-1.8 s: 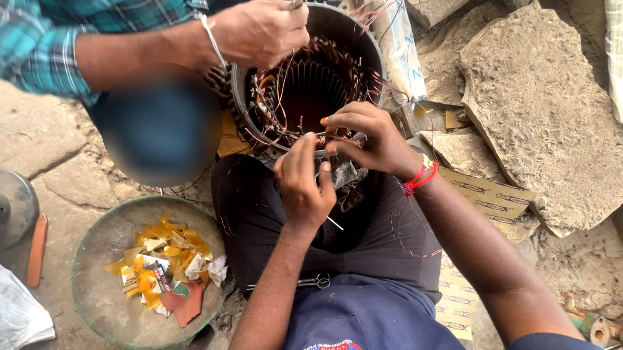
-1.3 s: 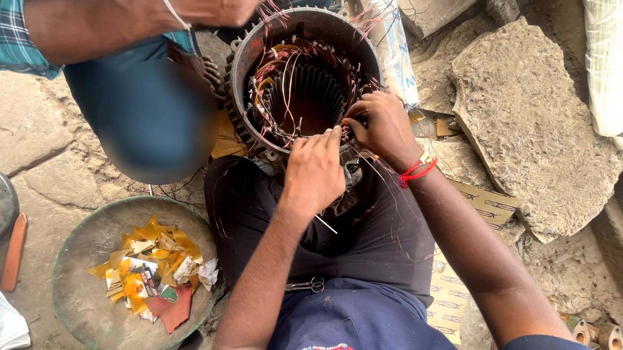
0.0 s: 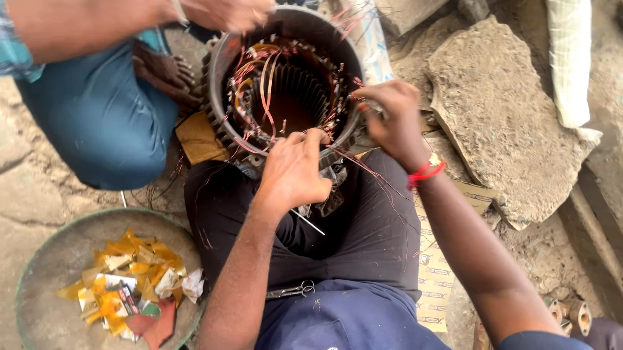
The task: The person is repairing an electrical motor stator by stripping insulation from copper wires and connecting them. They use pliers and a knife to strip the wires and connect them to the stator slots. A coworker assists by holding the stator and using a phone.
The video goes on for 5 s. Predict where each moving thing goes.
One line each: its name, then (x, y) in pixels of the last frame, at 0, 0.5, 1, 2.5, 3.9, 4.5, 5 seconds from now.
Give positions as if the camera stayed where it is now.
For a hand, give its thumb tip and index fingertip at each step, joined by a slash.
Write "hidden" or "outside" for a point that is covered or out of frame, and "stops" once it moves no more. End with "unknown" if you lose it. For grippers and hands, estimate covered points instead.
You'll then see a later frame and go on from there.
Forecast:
bunch of copper lead wires: (336, 131) (326, 125) (329, 128) (316, 111) (307, 115) (310, 107) (306, 106)
left hand: (318, 179)/(321, 140) (325, 139)/(323, 131) (327, 139)/(320, 133) (316, 129)/(310, 129) (301, 126)/(303, 132) (306, 118)/(307, 126) (307, 123)/(306, 132)
right hand: (363, 107)/(357, 95) (345, 132)/(331, 116) (341, 139)/(334, 128) (329, 110)/(319, 93) (313, 112)/(307, 108) (309, 109)/(318, 110) (316, 95)/(302, 97)

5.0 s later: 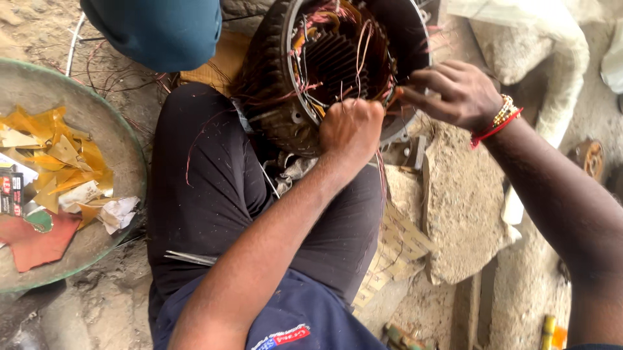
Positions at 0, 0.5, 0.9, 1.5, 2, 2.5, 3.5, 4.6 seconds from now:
bunch of copper lead wires: (388, 99) (389, 97) (388, 96) (399, 100) (400, 106) (410, 107) (402, 111) hidden
right hand: (411, 97)/(403, 90) (407, 92)/(394, 92) (403, 99)/(399, 102) (396, 105)/(394, 104) (408, 103)/(411, 108) (412, 122)/(412, 93) (402, 122)/(407, 97) (386, 296)/(385, 291)

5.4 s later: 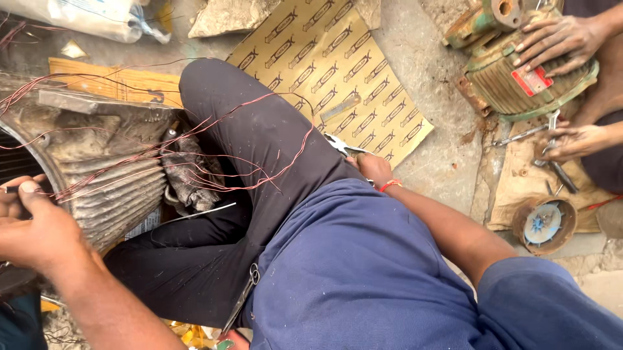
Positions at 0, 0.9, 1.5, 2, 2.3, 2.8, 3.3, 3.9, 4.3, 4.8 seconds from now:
metal pliers: (343, 149) (199, 33) (11, 68) (11, 66) (56, 90) (70, 86) (43, 74) (55, 79) (105, 105) (65, 64)
bunch of copper lead wires: (24, 192) (21, 109) (27, 122) (30, 120) (32, 131) (26, 128) (21, 139) (21, 139) (26, 143) (21, 136)
left hand: (33, 188)/(31, 182) (22, 141)/(27, 136) (32, 146)/(30, 139) (32, 147)/(47, 149) (26, 155)/(42, 157) (24, 154)/(47, 160) (28, 164)/(45, 169) (14, 160)/(46, 169) (12, 161)/(43, 168) (17, 158)/(41, 164)
right hand: (350, 160)/(360, 165) (219, 75)/(237, 61) (32, 76)/outside (22, 67)/(16, 23) (77, 94)/(103, 67) (113, 105)/(92, 70) (58, 79)/(40, 44) (78, 82)/(100, 54) (123, 108)/(153, 106) (83, 68)/(72, 43)

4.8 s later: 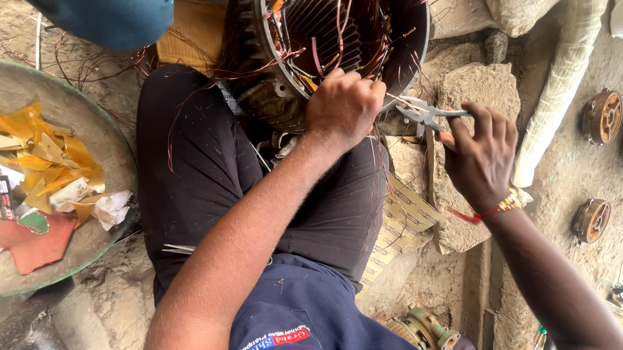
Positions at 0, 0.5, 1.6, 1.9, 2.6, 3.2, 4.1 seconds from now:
metal pliers: (436, 118) (435, 115) (434, 122) (432, 110) (430, 137) (432, 118) (429, 121)
right hand: (442, 131)/(454, 126) (440, 125)/(453, 126) (439, 136)/(450, 125) (441, 118)/(455, 115) (441, 162)/(443, 166) (439, 127)/(454, 117) (443, 143)/(452, 148)

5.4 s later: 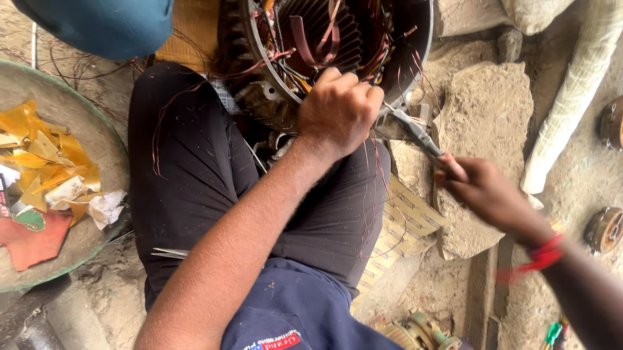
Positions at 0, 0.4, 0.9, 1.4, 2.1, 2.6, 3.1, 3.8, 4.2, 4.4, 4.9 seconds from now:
metal pliers: (428, 146) (441, 126) (443, 113) (443, 112) (437, 139) (432, 113) (427, 130) (429, 126) (432, 122) (431, 118) (430, 87)
bunch of copper lead wires: (391, 107) (395, 103) (396, 102) (396, 100) (395, 100) (394, 99) (391, 100) (396, 106) (393, 111) (392, 96) (392, 79)
left hand: (367, 86)/(361, 101) (362, 88)/(361, 104) (359, 89)/(360, 107) (358, 91)/(359, 105) (359, 88)/(359, 103) (358, 90)/(359, 105) (360, 84)/(358, 103) (360, 95)/(365, 100) (363, 108)/(370, 102) (363, 96)/(366, 89) (370, 82)/(367, 83)
right hand: (445, 170)/(445, 174) (447, 143)/(457, 132) (448, 116)/(457, 103) (450, 119)/(463, 117) (442, 169)/(437, 164) (435, 119)/(447, 116) (443, 155)/(448, 157) (441, 130)/(451, 125) (447, 130)/(459, 122) (447, 123)/(463, 111) (447, 100)/(467, 87)

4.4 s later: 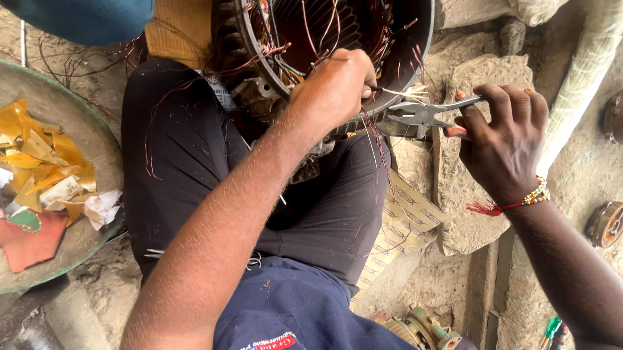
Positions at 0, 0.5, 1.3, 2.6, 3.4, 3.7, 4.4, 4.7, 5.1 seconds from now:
metal pliers: (434, 115) (434, 83) (425, 79) (429, 93) (428, 105) (432, 110) (439, 90) (443, 83) (438, 87)
bunch of copper lead wires: (394, 92) (394, 75) (391, 89) (395, 94) (384, 92) (388, 87) (397, 86) stops
left hand: (364, 93)/(367, 86) (371, 79)/(368, 79) (369, 90)/(366, 87) (349, 89)/(353, 92) (352, 80)/(353, 79) (347, 81)/(353, 80) (355, 83)/(358, 90) (354, 88)/(356, 93) (355, 88)/(358, 95)
right hand: (451, 120)/(467, 107) (451, 96)/(471, 82) (444, 79)/(463, 56) (444, 98)/(470, 85) (453, 128)/(478, 134) (453, 144)/(462, 149) (456, 94)/(475, 79) (454, 92)/(474, 71) (451, 94)/(470, 71)

